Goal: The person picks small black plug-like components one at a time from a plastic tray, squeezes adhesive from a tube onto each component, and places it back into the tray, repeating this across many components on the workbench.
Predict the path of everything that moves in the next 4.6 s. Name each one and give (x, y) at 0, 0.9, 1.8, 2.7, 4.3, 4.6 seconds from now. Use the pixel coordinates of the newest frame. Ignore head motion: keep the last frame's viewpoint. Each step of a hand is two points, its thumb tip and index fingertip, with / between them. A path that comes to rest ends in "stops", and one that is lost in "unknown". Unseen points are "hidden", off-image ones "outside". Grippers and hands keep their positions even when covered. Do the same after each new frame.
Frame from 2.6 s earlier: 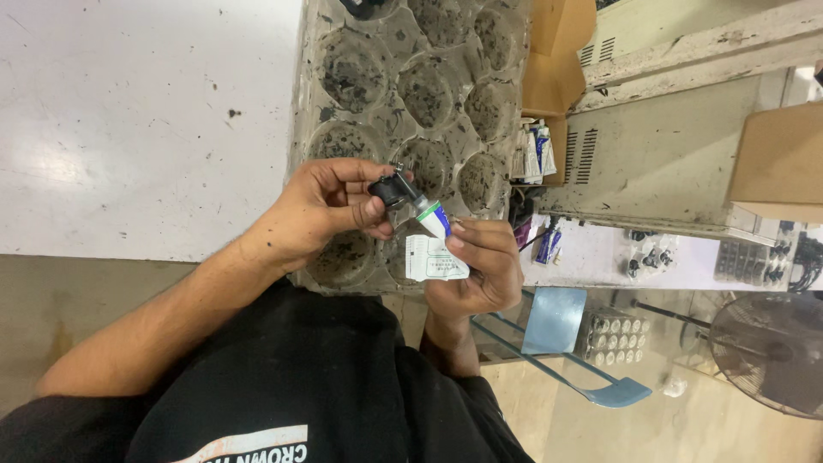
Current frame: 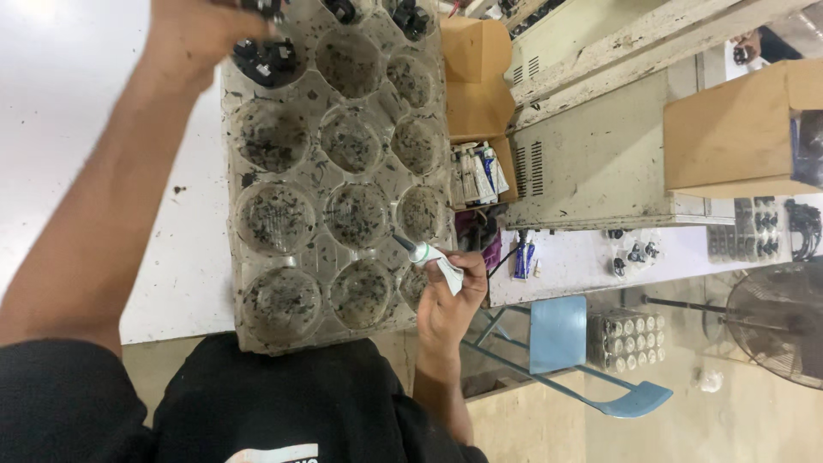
white and blue adhesive tube: (435, 261) (384, 282) (375, 298) (400, 246) (383, 272) (434, 270)
black plug-like component: (264, 8) (326, 226) (323, 230) (323, 230) (310, 213) (268, 45)
left hand: (282, 35)/outside (329, 249)/(331, 202) (325, 252)/(329, 209) (316, 238)/(337, 219) (301, 217)/(317, 198) (278, 68)/(266, 38)
right hand: (433, 263)/(453, 260) (394, 285)/(405, 299) (373, 293)/(395, 311) (398, 253)/(417, 238) (380, 270)/(396, 265) (429, 267)/(446, 262)

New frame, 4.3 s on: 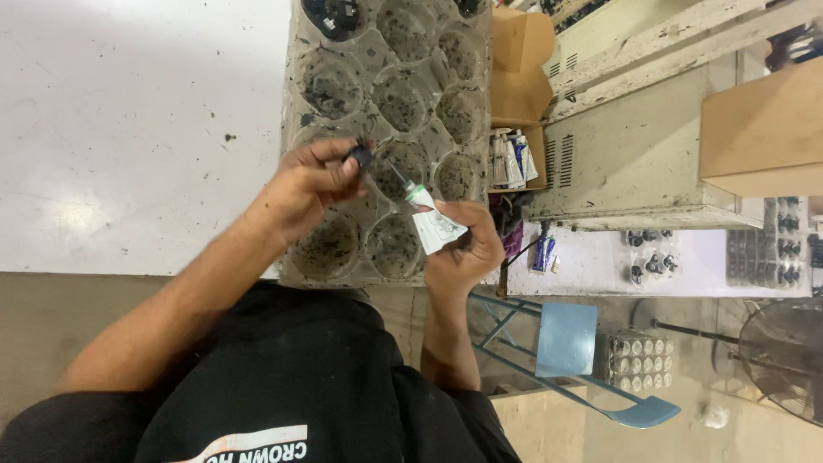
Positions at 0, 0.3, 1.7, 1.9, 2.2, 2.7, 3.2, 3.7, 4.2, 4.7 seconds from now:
white and blue adhesive tube: (427, 213) (471, 225) (490, 224) (494, 200) (438, 167) (393, 138) (390, 150) (394, 159) (406, 156) (399, 162)
black plug-like component: (359, 158) (334, 3) hidden hidden hidden hidden hidden hidden hidden hidden
black plug-like component: hidden hidden hidden hidden (331, 51) (330, 80) (336, 92) (338, 94) (351, 115) (353, 127)
left hand: (352, 160)/(366, 145) (340, 26)/outside unknown
right hand: (423, 212)/(441, 207) (466, 222)/(484, 217) (485, 222)/(501, 219) (492, 202)/(498, 194) (439, 167)/(445, 155) (392, 136)/(400, 128) (387, 147)/(399, 143) (391, 155)/(402, 151) (404, 153)/(417, 148) (391, 155)/(409, 154)

